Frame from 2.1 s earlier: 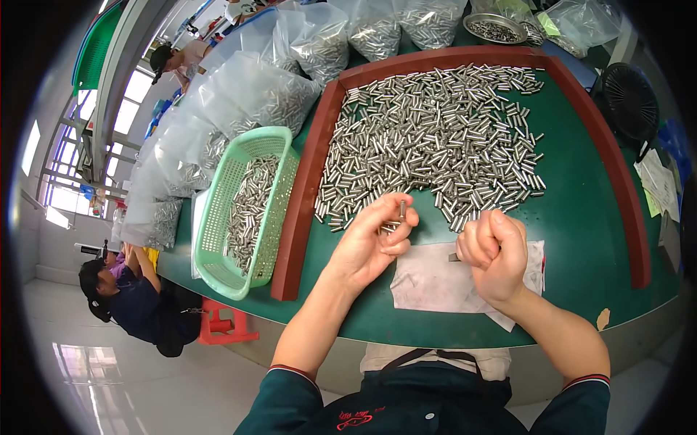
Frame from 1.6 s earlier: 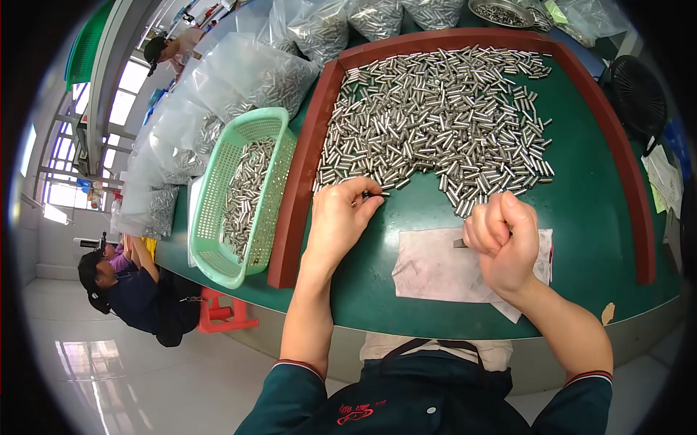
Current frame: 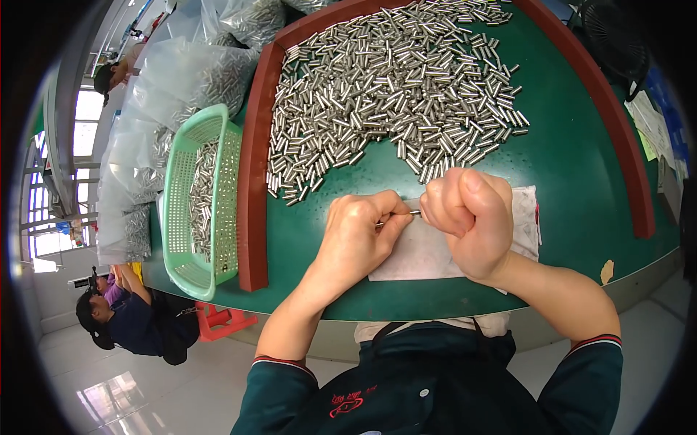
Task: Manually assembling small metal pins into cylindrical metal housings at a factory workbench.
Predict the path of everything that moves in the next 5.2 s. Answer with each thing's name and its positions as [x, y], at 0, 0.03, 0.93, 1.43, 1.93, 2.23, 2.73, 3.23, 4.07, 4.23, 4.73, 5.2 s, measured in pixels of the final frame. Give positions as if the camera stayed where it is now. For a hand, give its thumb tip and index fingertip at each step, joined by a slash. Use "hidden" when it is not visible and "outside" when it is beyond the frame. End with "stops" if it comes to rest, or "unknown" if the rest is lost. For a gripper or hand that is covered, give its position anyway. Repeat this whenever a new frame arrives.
small flat metal tool: [421, 212] [421, 213] [428, 218] [429, 218] [430, 218] [436, 215] [437, 213] [436, 214] [444, 210] stops
small steel cylinder: [414, 212] [413, 213] [367, 174] hidden hidden hidden hidden hidden hidden hidden hidden hidden
small steel cylinder: hidden hidden hidden hidden [361, 158] [417, 207] [424, 213] [424, 213] [386, 198] [376, 186] hidden hidden
handful of steel cylinders: [379, 224] [379, 225] [346, 200] hidden hidden hidden hidden hidden hidden hidden [335, 187] hidden
left hand: [401, 217]/[395, 218] [402, 218]/[396, 218] [354, 173]/[363, 168] [315, 152]/[333, 175] [353, 167]/[347, 165] [400, 214]/[399, 210] [408, 220]/[407, 215] [409, 222]/[404, 218] [383, 201]/[382, 203] [361, 183]/[365, 185] [312, 153]/[339, 171] [334, 170]/[328, 169]

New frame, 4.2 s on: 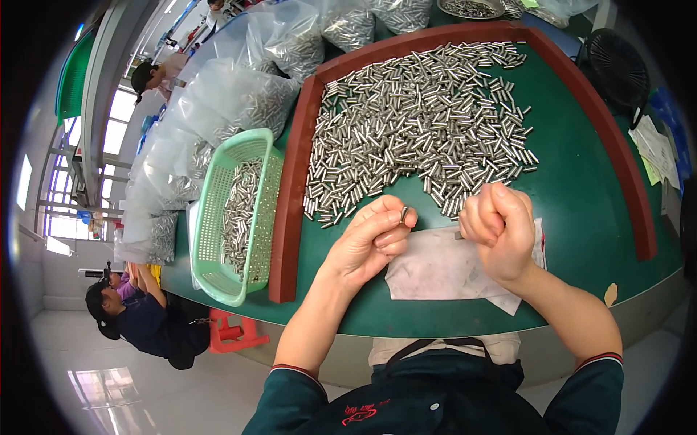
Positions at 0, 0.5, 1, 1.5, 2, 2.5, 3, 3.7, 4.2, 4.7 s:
small steel cylinder: hidden hidden hidden [442, 239] [440, 240] [441, 241] [440, 238] [399, 203] hidden hidden
handful of steel cylinders: hidden [368, 213] hidden hidden hidden hidden hidden [379, 227] [374, 220] [369, 213]
left hand: [392, 211]/[395, 213] [351, 182]/[373, 200] [367, 198]/[361, 198] [426, 244]/[425, 240] [428, 245]/[424, 244] [429, 246]/[424, 247] [427, 243]/[423, 241] [389, 203]/[406, 195] [352, 180]/[361, 192] [385, 204]/[380, 204]
right hand: [492, 187]/[498, 231] [495, 180]/[502, 227] [493, 177]/[500, 225] [501, 183]/[505, 232] [495, 182]/[498, 234] [482, 198]/[489, 244] [484, 188]/[494, 229] [492, 182]/[500, 228] stops

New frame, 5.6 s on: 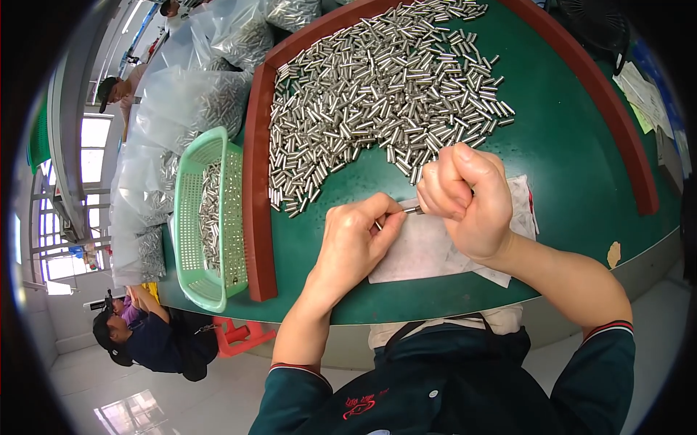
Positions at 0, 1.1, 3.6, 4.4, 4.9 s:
left hand: [395, 217]/[389, 219] [397, 220]/[388, 222] [215, 186]/[199, 179] [359, 179]/[359, 173] [396, 222]/[401, 204]

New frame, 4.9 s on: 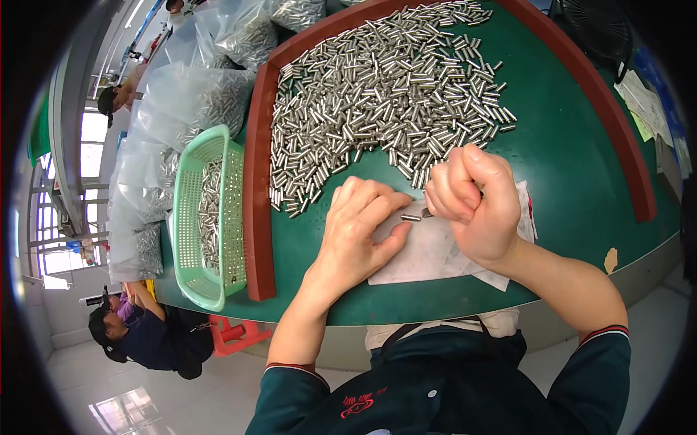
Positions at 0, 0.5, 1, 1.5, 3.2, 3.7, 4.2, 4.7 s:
small steel cylinder: hidden hidden hidden hidden hidden hidden [337, 181] [406, 216]
left hand: [398, 225]/[403, 207] [398, 224]/[396, 220] [402, 223]/[398, 222] [401, 222]/[396, 223] [377, 203]/[389, 194] [339, 176]/[331, 171] [345, 185]/[331, 182] [392, 219]/[392, 211]
right hand: [465, 145]/[476, 201] [457, 155]/[472, 205] [457, 156]/[471, 205] [437, 169]/[457, 211] [458, 149]/[476, 199] [462, 147]/[477, 198] [464, 138]/[478, 192] [463, 141]/[479, 196]

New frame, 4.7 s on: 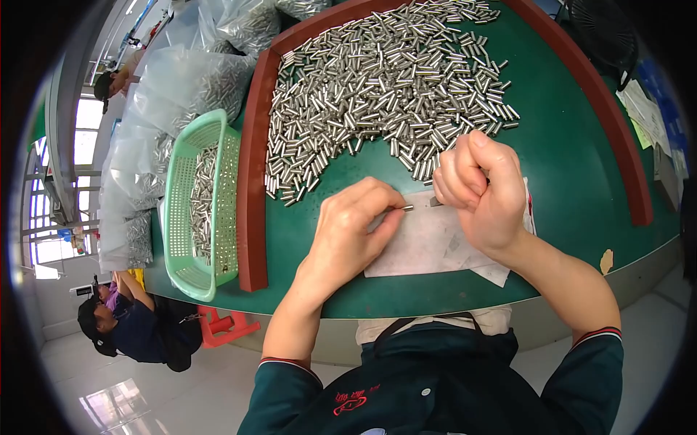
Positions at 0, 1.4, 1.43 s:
right hand: [471, 134]/[483, 190] [446, 160]/[457, 211] [445, 158]/[455, 211]

